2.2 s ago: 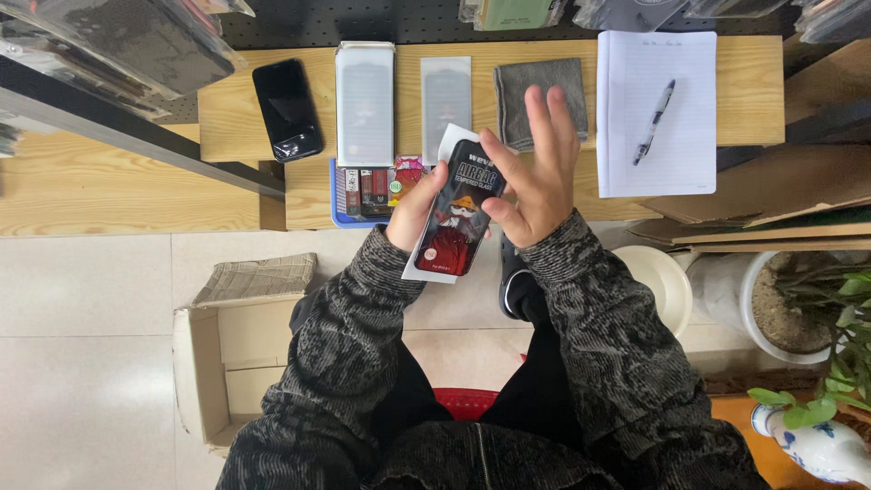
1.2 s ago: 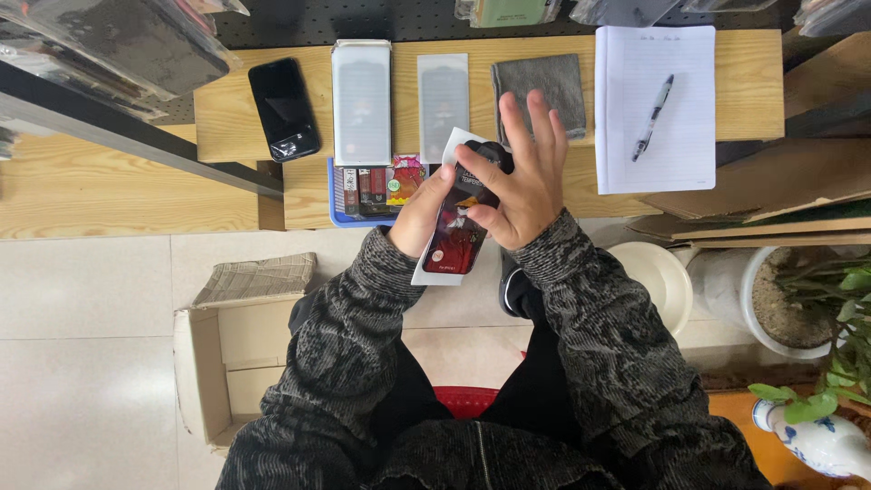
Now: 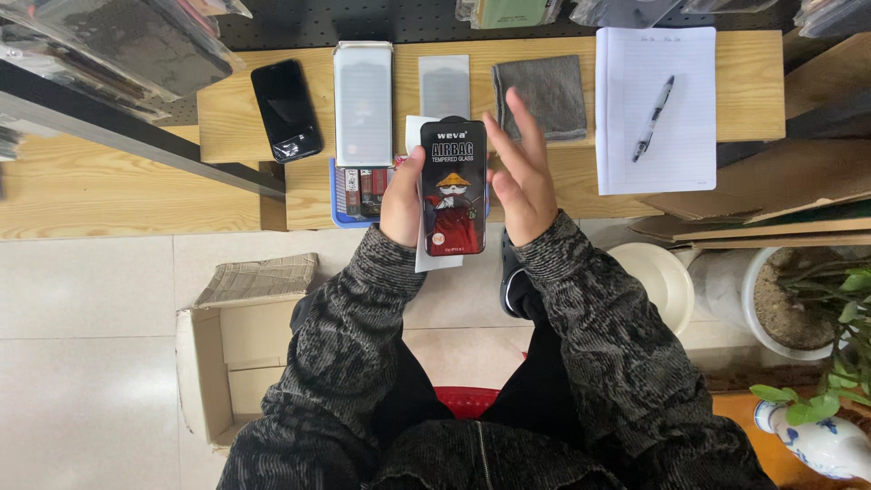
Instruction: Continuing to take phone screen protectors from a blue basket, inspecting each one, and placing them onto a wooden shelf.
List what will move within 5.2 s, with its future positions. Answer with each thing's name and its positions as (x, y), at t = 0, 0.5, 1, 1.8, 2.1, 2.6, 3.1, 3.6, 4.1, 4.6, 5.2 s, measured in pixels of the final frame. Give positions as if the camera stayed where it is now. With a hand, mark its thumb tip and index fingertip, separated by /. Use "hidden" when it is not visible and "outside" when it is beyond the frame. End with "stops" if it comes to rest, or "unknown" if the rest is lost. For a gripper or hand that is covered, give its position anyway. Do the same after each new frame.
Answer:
black printed glass screen protector: (453, 186) (404, 162) (386, 153) (379, 145) (385, 147) (373, 143) (379, 143) (392, 147) (426, 166) (472, 201) (478, 199)
white translucent sleeve: (425, 204) (389, 185) (373, 180) (366, 174) (372, 173) (364, 173) (368, 173) (375, 174) (408, 185) (454, 211) (465, 204)
left hand: (422, 154)/(472, 147) (369, 137)/(392, 130) (339, 123)/(398, 108) (319, 128)/(387, 106) (326, 131)/(355, 99) (312, 131)/(342, 95) (317, 131)/(344, 97) (335, 131)/(355, 95) (403, 141)/(397, 98) (468, 198)/(471, 123) (501, 221)/(473, 130)
right hand: (501, 179)/(484, 124) (449, 234)/(433, 169) (444, 248)/(428, 181) (426, 281)/(401, 222) (428, 279)/(405, 219) (448, 244)/(436, 181) (444, 251)/(433, 187) (436, 276)/(415, 218) (445, 264)/(423, 214) (480, 225)/(458, 174) (473, 188)/(499, 124)

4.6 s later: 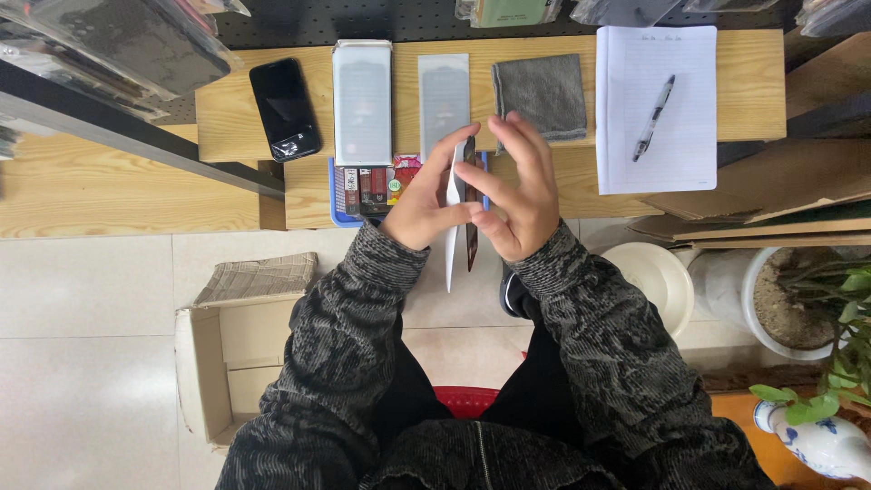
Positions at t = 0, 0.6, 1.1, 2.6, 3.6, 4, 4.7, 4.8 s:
black printed glass screen protector: (471, 201) (477, 199) (517, 176) (515, 187) stops
white translucent sleeve: (453, 211) (464, 204) (424, 176) (439, 185) stops
left hand: (467, 198)/(470, 122) (500, 222)/(472, 129) (436, 174)/(426, 111) (468, 182)/(452, 122) stops
right hand: (478, 225)/(457, 174) (472, 188)/(498, 123) (565, 137)/(518, 102) (569, 147)/(502, 118) (571, 141)/(502, 117) (569, 136)/(503, 113) (574, 142)/(502, 119) (573, 143)/(501, 119)

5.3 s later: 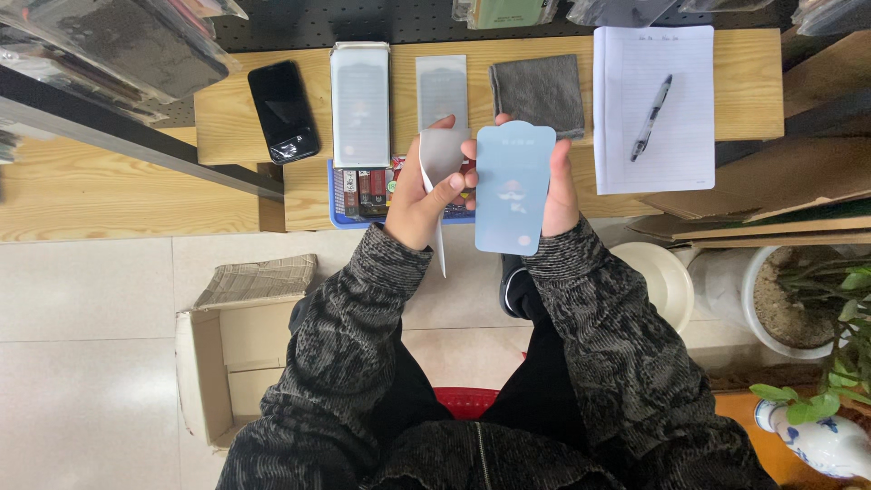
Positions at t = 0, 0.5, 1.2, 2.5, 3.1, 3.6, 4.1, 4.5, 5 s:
black printed glass screen protector: (513, 188) (489, 164) (452, 187) (448, 180) (448, 173) (488, 148) (555, 136) (566, 131) (539, 135)
white translucent sleeve: (438, 188) (467, 185) (432, 219) (432, 213) (437, 213) (472, 170) (468, 168) stops
left hand: (464, 182)/(453, 127) (494, 199)/(480, 139) (412, 167)/(477, 155) (407, 159)/(460, 148) (413, 157)/(469, 155) (478, 181)/(487, 142) (462, 173)/(449, 202) (467, 178)/(470, 164) (470, 183)/(474, 166)
right hand: (569, 147)/(498, 124) (494, 170)/(514, 112) (527, 163)/(538, 197) (483, 164)/(497, 206) (487, 154)/(487, 178) (478, 166)/(502, 123) (616, 113)/(594, 96) (646, 110)/(606, 101) (580, 125)/(600, 95)

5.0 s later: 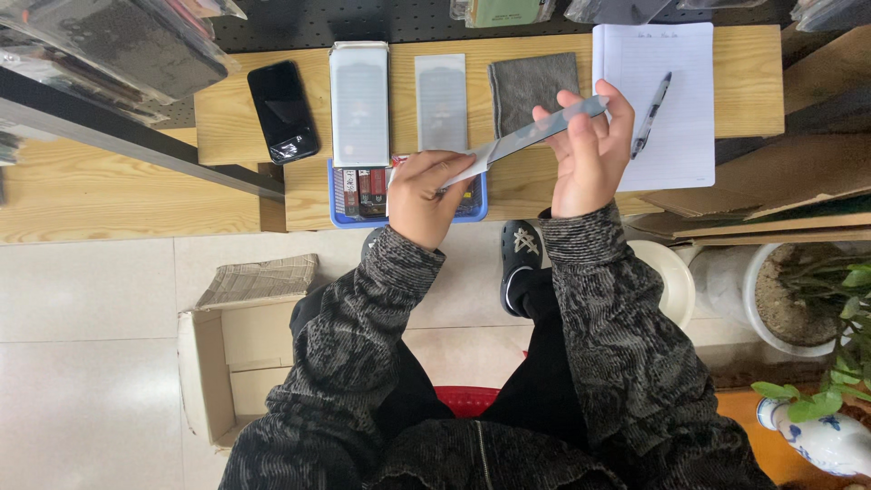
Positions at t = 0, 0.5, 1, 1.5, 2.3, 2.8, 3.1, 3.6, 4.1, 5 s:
white translucent sleeve: (464, 170) (465, 190) (466, 197) (450, 184) (470, 190) (483, 224) (471, 228) (394, 168) (426, 133) (358, 101)
left hand: (469, 181)/(473, 164) (464, 168)/(466, 163) (473, 171)/(471, 168) (436, 154)/(437, 159) (456, 164)/(449, 182) (482, 182)/(474, 200) (463, 170)/(469, 196) (355, 120)/(376, 132) (409, 146)/(384, 122) (366, 149)/(352, 118)
right hand: (579, 122)/(598, 92) (476, 173)/(485, 138) (477, 178)/(482, 154) (450, 210)/(460, 188) (456, 170)/(457, 192) (483, 162)/(488, 188) (498, 155)/(495, 178) (436, 216)/(443, 239) (456, 181)/(462, 212) (448, 218)/(449, 214)

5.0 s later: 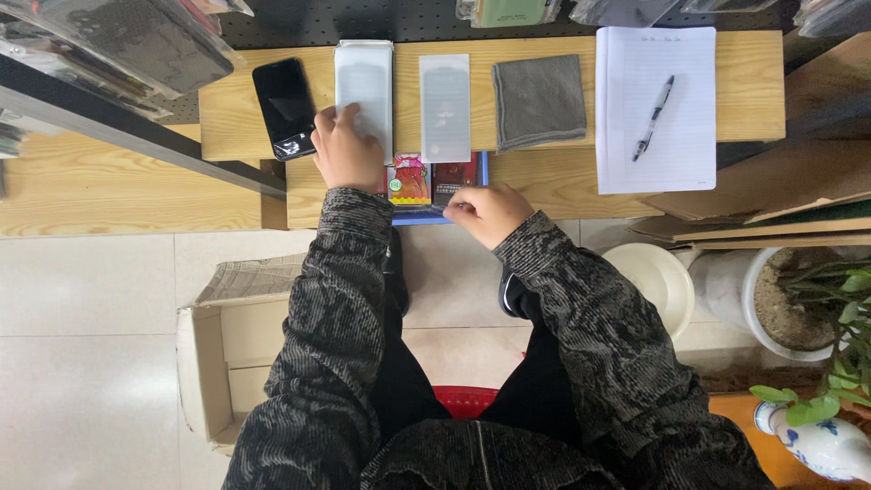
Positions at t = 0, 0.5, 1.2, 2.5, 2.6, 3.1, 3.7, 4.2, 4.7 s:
white translucent sleeve: (445, 109) (445, 109) (448, 110) (406, 217) (397, 228) (410, 231) (427, 204) (443, 259) (519, 305)
black printed glass screen protector: hidden hidden hidden hidden hidden (435, 123) (406, 117) (442, 135) (549, 192)
left hand: (370, 148)/(357, 117) (389, 143)/(365, 110) (442, 163)/(446, 168) (373, 175)/(453, 155) (360, 169)/(462, 162) (401, 185)/(485, 191) (392, 170)/(474, 162) (410, 190)/(489, 202) (500, 255)/(554, 287)
right hand: (451, 217)/(452, 214) (453, 223)/(453, 216) (468, 210)/(473, 205) (434, 261)/(435, 269) (433, 268)/(436, 276) (451, 244)/(441, 224) (453, 249)/(455, 244) (519, 187)/(483, 193) (610, 167)/(560, 122)

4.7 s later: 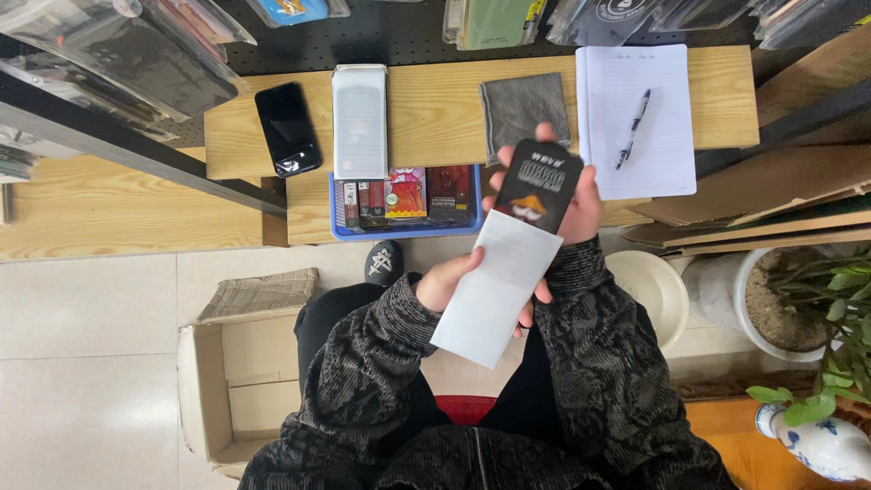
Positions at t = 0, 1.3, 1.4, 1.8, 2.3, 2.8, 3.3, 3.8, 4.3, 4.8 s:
white translucent sleeve: (497, 289) (437, 251) (436, 252) (429, 245) (382, 226) (425, 243) (392, 224) (403, 230) (431, 248) (398, 225)
black printed glass screen protector: (533, 197) (461, 230) (461, 230) (453, 227) (403, 205) (451, 232) (413, 209) (427, 218) (455, 242) (420, 210)
left hand: (489, 257)/(541, 286) (426, 212)/(491, 219) (431, 217)/(487, 213) (418, 197)/(457, 184) (363, 186)/(419, 177) (420, 196)/(460, 190) (379, 184)/(442, 183) (395, 184)/(452, 184) (435, 206)/(471, 200) (389, 184)/(445, 183)
right hand: (588, 172)/(540, 132) (506, 204)/(503, 155) (498, 220)/(497, 165) (463, 255)/(447, 199) (421, 331)/(391, 277) (467, 259)/(457, 187) (409, 339)/(384, 278) (426, 323)/(398, 273) (480, 250)/(467, 188) (411, 326)/(386, 274)

